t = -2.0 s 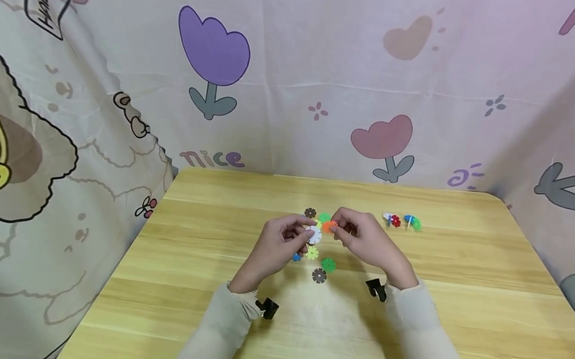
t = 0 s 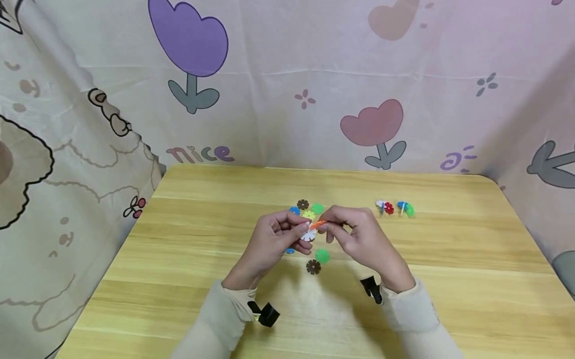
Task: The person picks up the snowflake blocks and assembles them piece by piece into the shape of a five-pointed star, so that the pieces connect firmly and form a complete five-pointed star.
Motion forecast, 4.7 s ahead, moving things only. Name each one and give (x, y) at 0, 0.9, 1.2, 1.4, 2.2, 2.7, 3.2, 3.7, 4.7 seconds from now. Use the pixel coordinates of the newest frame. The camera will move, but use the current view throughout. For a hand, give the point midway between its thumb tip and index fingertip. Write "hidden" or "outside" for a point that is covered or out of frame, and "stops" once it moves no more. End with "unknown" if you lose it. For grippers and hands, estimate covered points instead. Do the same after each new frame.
white snowflake block: (308, 234) (302, 226) (301, 224) (300, 224) (294, 222) (301, 224) (299, 223) (300, 224) (302, 231)
orange snowflake block: (316, 224) (299, 213) (293, 216) (291, 212) (288, 209) (301, 209) (299, 209) (303, 209) (310, 216)
blue snowflake block: hidden (329, 217) (329, 217) (329, 217) (326, 220) (318, 219) (312, 222) (312, 219) (311, 224)
left hand: (304, 229) (293, 226) (288, 228) (286, 227) (283, 224) (291, 220) (290, 220) (292, 219) (297, 224)
right hand: (314, 231) (339, 221) unknown

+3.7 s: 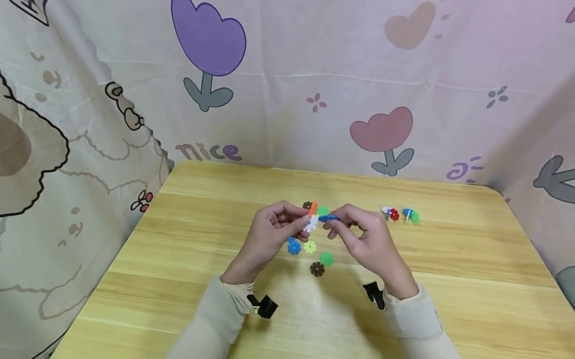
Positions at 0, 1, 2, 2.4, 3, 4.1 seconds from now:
white snowflake block: (311, 224) (312, 231) (316, 232) (318, 236) (367, 230) (391, 235)
orange snowflake block: (314, 209) (320, 217) (323, 217) (326, 223) (378, 223) hidden
blue snowflake block: (327, 218) (326, 223) (328, 226) (329, 230) (379, 230) (398, 238)
left hand: (303, 219) (308, 224) (309, 224) (310, 226) (282, 233) (285, 228)
right hand: (323, 226) (321, 231) (318, 233) (324, 235) (376, 233) (393, 249)

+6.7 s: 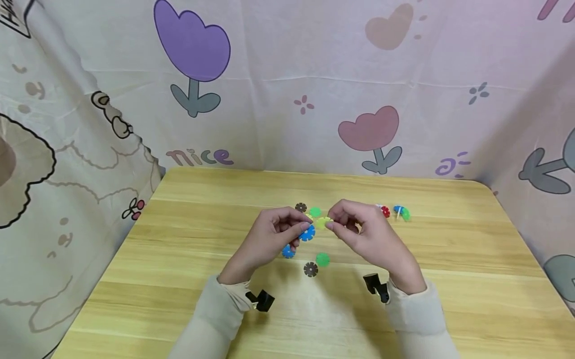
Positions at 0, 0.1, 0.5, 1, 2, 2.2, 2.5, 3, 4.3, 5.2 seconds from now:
blue snowflake block: (307, 232) (307, 231) (305, 228) (309, 232) (309, 227) (304, 221) stops
yellow snowflake block: (322, 223) (321, 223) (317, 223) (319, 225) (319, 215) (304, 213) (294, 209) (296, 205) (306, 207) (310, 209)
brown snowflake block: (311, 269) (311, 269) (311, 269) (311, 269) (311, 269) (311, 269) (311, 269) (309, 268) (328, 216) (315, 217)
left hand: (303, 227) (302, 226) (301, 223) (304, 226) (303, 220) (296, 218) (289, 221) (292, 209) (298, 218) (296, 216)
right hand: (323, 228) (322, 229) (317, 230) (318, 228) (321, 217) (326, 227) (321, 244) (305, 267) (323, 223) (310, 224)

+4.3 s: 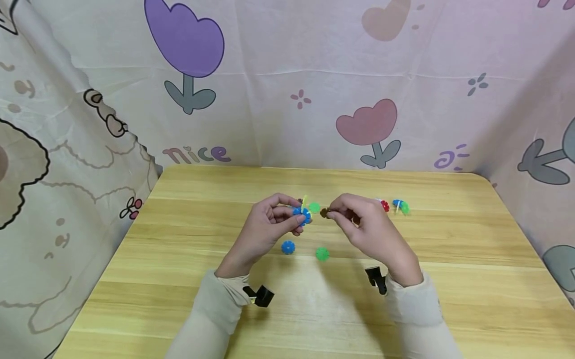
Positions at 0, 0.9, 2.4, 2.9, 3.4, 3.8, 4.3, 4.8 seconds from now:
blue snowflake block: (303, 215) (301, 216) (304, 218) (306, 220) (304, 221) (310, 224) (357, 213) (405, 225)
yellow snowflake block: (304, 203) (309, 205) (312, 205) (313, 208) (313, 209) (322, 220) (369, 217) (416, 230)
brown snowflake block: (326, 212) (313, 214) (317, 213) (318, 218) (319, 221) (321, 230) (364, 225) (408, 235)
right hand: (322, 219) (308, 220) (311, 219) (310, 223) (312, 226) (322, 221) (370, 226) (418, 235)

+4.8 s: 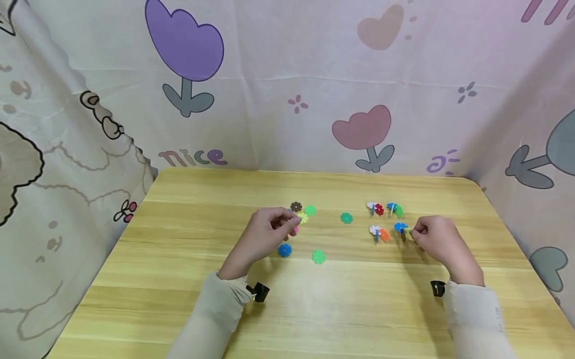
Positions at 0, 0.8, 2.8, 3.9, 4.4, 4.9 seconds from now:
blue snowflake block: (284, 250) (284, 250) (300, 238) (295, 235) (295, 234) (298, 231)
yellow snowflake block: (303, 216) (303, 216) (303, 216) (305, 219) (315, 221) (314, 221)
left hand: (293, 225) (289, 223) (295, 237) (290, 234) (293, 230) (297, 229)
right hand: (412, 237) (406, 238) (309, 227) (301, 223) (309, 227) (309, 226)

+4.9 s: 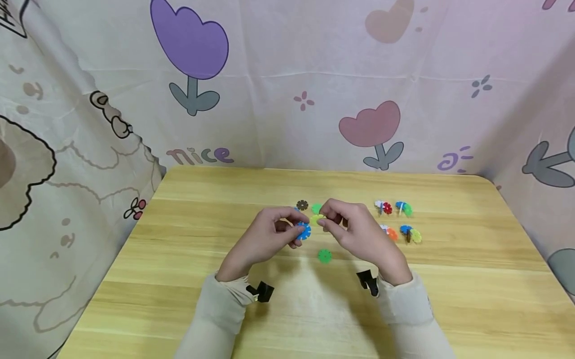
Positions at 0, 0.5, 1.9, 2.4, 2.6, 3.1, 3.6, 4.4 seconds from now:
blue snowflake block: (304, 230) (305, 223) (313, 218) (314, 227) (313, 224) (314, 224) (314, 223) (294, 221)
yellow snowflake block: (318, 220) (317, 213) (323, 213) (319, 212) (317, 208) (314, 209) (313, 210) (299, 207)
left hand: (302, 229) (299, 224) (311, 225) (311, 216) (309, 215) (310, 216) (310, 213) (298, 206)
right hand: (314, 225) (310, 214) (317, 213) (312, 214) (317, 208) (315, 215) (324, 222) (319, 259)

